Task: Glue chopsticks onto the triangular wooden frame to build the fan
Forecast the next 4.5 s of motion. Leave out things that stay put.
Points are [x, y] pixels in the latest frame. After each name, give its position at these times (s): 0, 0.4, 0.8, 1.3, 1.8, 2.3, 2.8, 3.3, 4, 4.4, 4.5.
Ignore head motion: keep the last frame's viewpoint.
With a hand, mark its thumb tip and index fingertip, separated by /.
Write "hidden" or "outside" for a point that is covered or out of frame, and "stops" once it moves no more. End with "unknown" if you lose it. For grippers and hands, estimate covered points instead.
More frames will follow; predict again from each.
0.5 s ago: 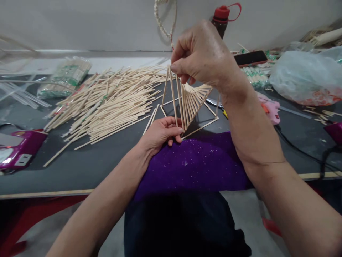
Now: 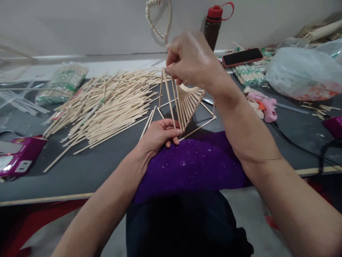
single wooden chopstick: [176, 102] [176, 102] [175, 102] [174, 103] [173, 104] [175, 105] [174, 105] [173, 105] [172, 105] [182, 67] [185, 56]
left hand: [184, 132]/[181, 130] [184, 132]/[180, 129] [184, 132]/[181, 129] [183, 132]/[180, 130] [184, 133]/[179, 129] [183, 130]/[181, 131] [184, 130]/[182, 131] [184, 130]/[180, 131] [184, 129]/[180, 131] [174, 121]/[171, 122] [170, 121]/[167, 121]

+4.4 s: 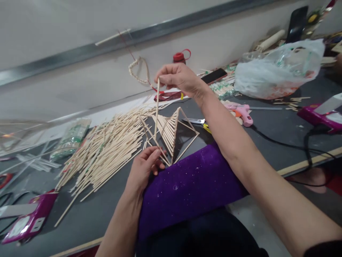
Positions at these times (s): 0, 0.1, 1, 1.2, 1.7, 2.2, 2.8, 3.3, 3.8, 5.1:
single wooden chopstick: [157, 109] [156, 102] outside outside [197, 200] [196, 193] [185, 193] [185, 193] [188, 202] hidden
scissors with yellow and red handles: [203, 124] [203, 124] [203, 124] [203, 124] [203, 124] [203, 124] [210, 124] [235, 110] [257, 193] [243, 241]
left hand: [162, 151]/[162, 150] [158, 151]/[158, 151] [60, 214]/[69, 216] [139, 228]/[145, 213] [209, 189]/[205, 187] [209, 183]/[205, 182] [199, 176]/[195, 174] [198, 177]/[195, 176] [203, 184]/[199, 182] outside/[208, 254]
right hand: [153, 78]/[159, 82] [155, 67]/[159, 72] [267, 225]/[259, 219] [212, 215]/[210, 214] [209, 181]/[207, 181] [217, 145]/[213, 144] [218, 127]/[214, 120] [236, 122]/[237, 99] [252, 203]/[237, 167] [245, 243]/[221, 210]

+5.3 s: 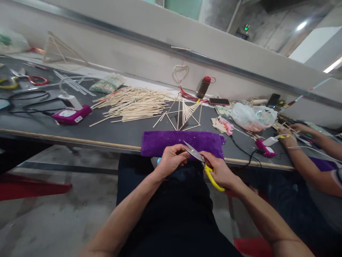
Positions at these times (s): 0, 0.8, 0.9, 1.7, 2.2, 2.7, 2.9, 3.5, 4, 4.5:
scissors with yellow and red handles: [205, 163] [198, 162] [197, 161] [195, 160] [189, 154] [188, 154] [187, 155] [185, 154] [185, 159] [187, 163]
left hand: [192, 153]/[190, 153] [181, 156]/[186, 155] [181, 156]/[185, 155] [181, 155]/[184, 156] [176, 147]/[176, 150] [175, 148]/[175, 149] [174, 147]/[175, 148] [172, 149]/[172, 149] [171, 156]/[169, 155] [170, 161]/[167, 160]
right hand: [206, 169]/[198, 155] [195, 173]/[191, 150] [193, 173]/[190, 151] [199, 168]/[189, 153] [191, 160]/[184, 146] [190, 161]/[182, 147] [190, 161]/[182, 147] [187, 162]/[181, 146] [185, 167]/[180, 149] [183, 172]/[180, 152]

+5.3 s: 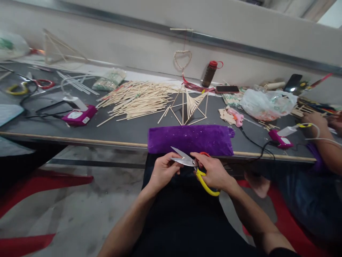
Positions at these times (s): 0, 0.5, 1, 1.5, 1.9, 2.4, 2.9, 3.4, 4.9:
scissors with yellow and red handles: [196, 166] [198, 168] [200, 169] [198, 169] [198, 170] [193, 166] [190, 162] [190, 163] [192, 165]
left hand: [182, 164]/[183, 162] [186, 165]/[186, 164] [184, 168]/[188, 168] [185, 170]/[187, 171] [185, 170]/[188, 171] [180, 166]/[181, 166] [176, 164]/[177, 163] [177, 169]/[178, 169] [175, 168]/[180, 167]
right hand: [197, 173]/[191, 155] [198, 174]/[193, 157] [196, 182]/[194, 157] [193, 184]/[189, 157] [199, 176]/[189, 161] [195, 171]/[187, 154] [189, 170]/[191, 155] [190, 175]/[190, 159] [190, 177]/[193, 164]

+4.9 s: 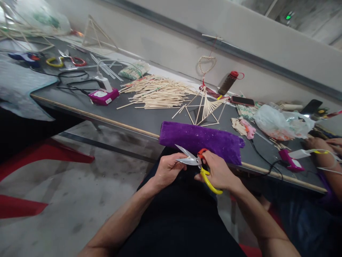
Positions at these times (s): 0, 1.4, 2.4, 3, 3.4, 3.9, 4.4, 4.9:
scissors with yellow and red handles: [200, 163] [202, 162] [202, 157] [204, 158] [203, 157] [205, 153] stops
left hand: [186, 161]/[190, 162] [188, 160]/[192, 162] [190, 153]/[193, 154] [191, 155]/[195, 156] [191, 153]/[193, 161] [194, 146]/[197, 149] stops
right hand: [197, 175]/[202, 163] [198, 173]/[202, 160] [204, 164]/[203, 157] [200, 169]/[204, 156] [200, 166]/[204, 158] [206, 160]/[205, 152] [202, 163]/[206, 152] [205, 160]/[206, 153]

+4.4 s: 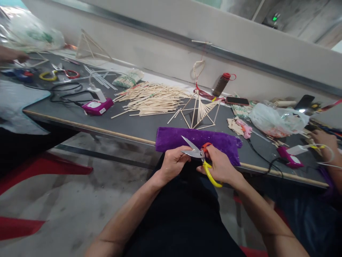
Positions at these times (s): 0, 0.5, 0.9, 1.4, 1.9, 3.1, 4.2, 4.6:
single wooden chopstick: hidden hidden hidden [183, 146] [187, 152] [185, 147] [179, 145] [177, 145]
scissors with yellow and red handles: [203, 156] [202, 157] [201, 154] [207, 149] [233, 126] [226, 123] stops
left hand: [190, 153]/[194, 154] [190, 152]/[193, 154] [189, 149]/[192, 151] [186, 145]/[187, 146] [189, 151]/[189, 147] [187, 147]/[188, 144] unknown
right hand: [199, 168]/[203, 156] [203, 164]/[203, 157] [205, 163]/[203, 156] [209, 156]/[213, 154] [231, 131]/[237, 131] [225, 110]/[222, 111] [265, 99]/[263, 99] [298, 87]/[291, 89]

